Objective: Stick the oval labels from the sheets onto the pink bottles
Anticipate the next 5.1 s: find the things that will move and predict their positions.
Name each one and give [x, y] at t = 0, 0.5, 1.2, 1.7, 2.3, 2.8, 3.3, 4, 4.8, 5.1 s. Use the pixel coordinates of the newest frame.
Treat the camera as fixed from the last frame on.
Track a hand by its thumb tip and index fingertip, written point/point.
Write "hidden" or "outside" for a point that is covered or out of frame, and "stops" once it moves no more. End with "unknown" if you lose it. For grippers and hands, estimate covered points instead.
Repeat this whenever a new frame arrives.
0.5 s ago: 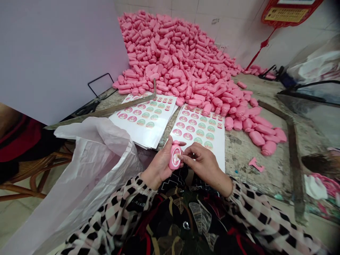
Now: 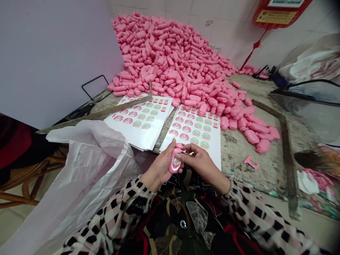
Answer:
pink plastic bottle: [175, 160] [186, 159] [249, 217] hidden hidden hidden hidden hidden hidden hidden
pink oval label: [176, 161] [187, 161] hidden hidden hidden hidden hidden hidden hidden hidden
white sticker sheet: [193, 135] [193, 135] [193, 135] [193, 135] [193, 135] [194, 133] [200, 122] [197, 129] [183, 141] [161, 126]
left hand: [175, 140]/[184, 147] [196, 171]/[192, 150] [208, 181]/[206, 165] [202, 183]/[203, 171] [197, 184]/[200, 180] [189, 179]/[191, 175] [201, 129]/[195, 133] [193, 136]/[187, 122] [158, 144]/[163, 140] [147, 134]/[147, 130]
right hand: [179, 155]/[182, 153] [190, 155]/[187, 156] [258, 224]/[255, 222] [260, 144]/[266, 144] [203, 171]/[201, 155] [210, 163]/[202, 157] [221, 141]/[217, 142] [221, 134]/[221, 134] [216, 136]/[215, 131] [188, 117]/[187, 114]

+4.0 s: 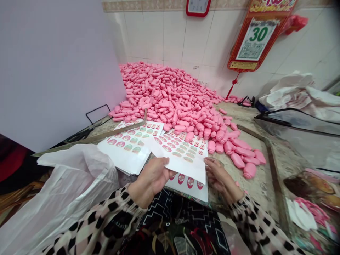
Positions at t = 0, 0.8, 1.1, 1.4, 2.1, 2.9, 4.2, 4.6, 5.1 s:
white sticker sheet: [180, 154] [162, 166] [148, 151] [134, 146] [128, 146] [129, 142] stops
pink plastic bottle: [190, 137] [190, 137] [190, 137] [190, 137] [190, 137] [183, 154] [200, 164] stops
left hand: [173, 161]/[170, 147] [140, 169]/[147, 164] [134, 158]/[136, 154] [130, 167]/[136, 164] [135, 177]/[140, 177] [157, 184]/[160, 175] [202, 172]/[205, 163] stops
right hand: [204, 158]/[206, 159] [194, 161]/[196, 155] [173, 142]/[173, 139] [159, 141]/[160, 139] [156, 138]/[155, 136] [189, 155]/[188, 155] [210, 154]/[209, 156] stops

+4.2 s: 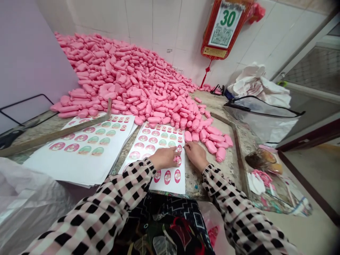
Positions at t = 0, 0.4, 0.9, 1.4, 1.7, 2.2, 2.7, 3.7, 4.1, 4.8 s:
pink plastic bottle: [177, 159] [176, 159] [177, 160] [176, 160] [177, 161] [177, 161] [161, 150] [150, 170] [152, 173] [171, 197]
pink oval label: [180, 149] [180, 149] [180, 149] [180, 149] [180, 149] [180, 149] [180, 146] [153, 168] [155, 173] [173, 200]
left hand: [180, 166]/[182, 156] [179, 167]/[182, 155] [179, 166]/[182, 155] [179, 167]/[182, 155] [180, 167]/[183, 156] [181, 169]/[183, 157] [169, 150]/[172, 149] [145, 148]/[162, 153] [151, 150]/[166, 152] [176, 210]/[174, 174]
right hand: [187, 146]/[186, 148] [186, 147]/[186, 148] [186, 147]/[186, 148] [186, 148]/[186, 151] [185, 147]/[185, 150] [182, 147]/[185, 149] [183, 145]/[186, 149] [157, 165]/[162, 167] [157, 166]/[162, 166] [175, 191]/[176, 187]

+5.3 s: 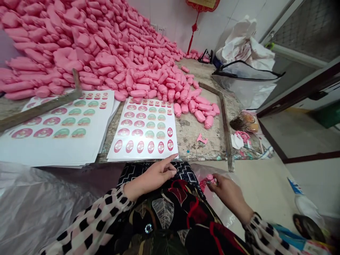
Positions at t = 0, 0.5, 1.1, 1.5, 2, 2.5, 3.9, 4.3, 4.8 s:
pink plastic bottle: [177, 110] [177, 110] [171, 159] [159, 177] [164, 145] [169, 147] [167, 145] [149, 147] [151, 148]
pink oval label: [170, 132] [170, 132] [170, 132] [170, 132] [170, 132] [170, 132] [172, 126] [148, 148] [148, 150]
left hand: [176, 174]/[177, 156] [171, 177]/[175, 162] [154, 156]/[167, 159] [169, 172]/[173, 169] [168, 147]/[165, 147] [173, 153]/[173, 140] [173, 148]/[173, 137] [135, 128]/[156, 131] [135, 130]/[159, 132]
right hand: [213, 185]/[212, 181] [180, 119]/[181, 119] [180, 152]/[181, 151] [165, 154]/[166, 154] [181, 128]/[179, 127] [177, 130]/[177, 132] [176, 124]/[182, 127] [156, 146]/[161, 148] [154, 149]/[159, 151]

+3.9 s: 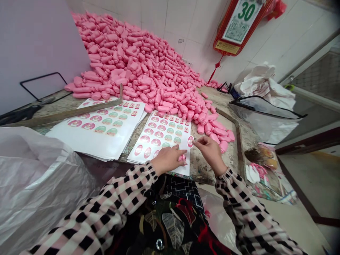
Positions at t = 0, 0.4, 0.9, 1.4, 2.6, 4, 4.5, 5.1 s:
pink plastic bottle: [182, 158] [167, 156] [168, 158] [168, 160] [212, 192] hidden hidden hidden
pink oval label: [191, 142] [171, 155] [169, 158] [168, 160] hidden hidden hidden hidden
pink plastic bottle: [224, 147] [224, 147] [224, 147] [224, 147] [224, 147] [223, 149] [183, 190] [183, 178]
left hand: [188, 162]/[188, 152] [161, 136]/[177, 143] [161, 138]/[179, 144] [164, 138]/[181, 144] [187, 192]/[187, 173] [186, 193]/[190, 181] [193, 197]/[196, 177] [179, 182]/[187, 168]
right hand: [194, 141]/[198, 145] [177, 155]/[180, 159] [174, 158]/[177, 161] [175, 161]/[179, 162] [211, 197]/[211, 196] [221, 153]/[221, 151] [191, 179]/[188, 174] [192, 158]/[191, 158]

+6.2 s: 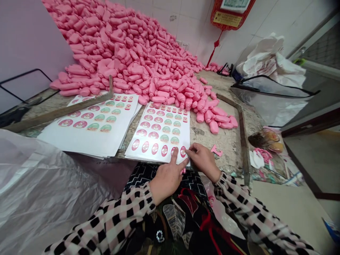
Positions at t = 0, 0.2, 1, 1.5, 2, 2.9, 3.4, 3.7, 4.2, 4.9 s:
pink plastic bottle: [183, 171] [182, 170] [180, 173] [174, 170] [175, 176] [168, 168] [164, 157] stops
pink oval label: [183, 152] [183, 152] [186, 151] [186, 147] [187, 148] [184, 155] [175, 168] stops
left hand: [181, 173]/[189, 157] [181, 172]/[189, 156] [179, 175]/[188, 158] [185, 169]/[183, 155] [187, 170]/[185, 155] [176, 157]/[174, 151] [175, 160]/[172, 150] [176, 162]/[174, 151] [175, 159]/[170, 149] [174, 160]/[174, 151]
right hand: [188, 150]/[190, 153] [187, 149]/[190, 152] [191, 148]/[194, 151] [192, 149]/[192, 149] [193, 150]/[193, 151] [190, 154]/[190, 156] [181, 165]/[182, 166] [181, 165]/[183, 167] [184, 162]/[183, 164] [180, 165]/[182, 167]

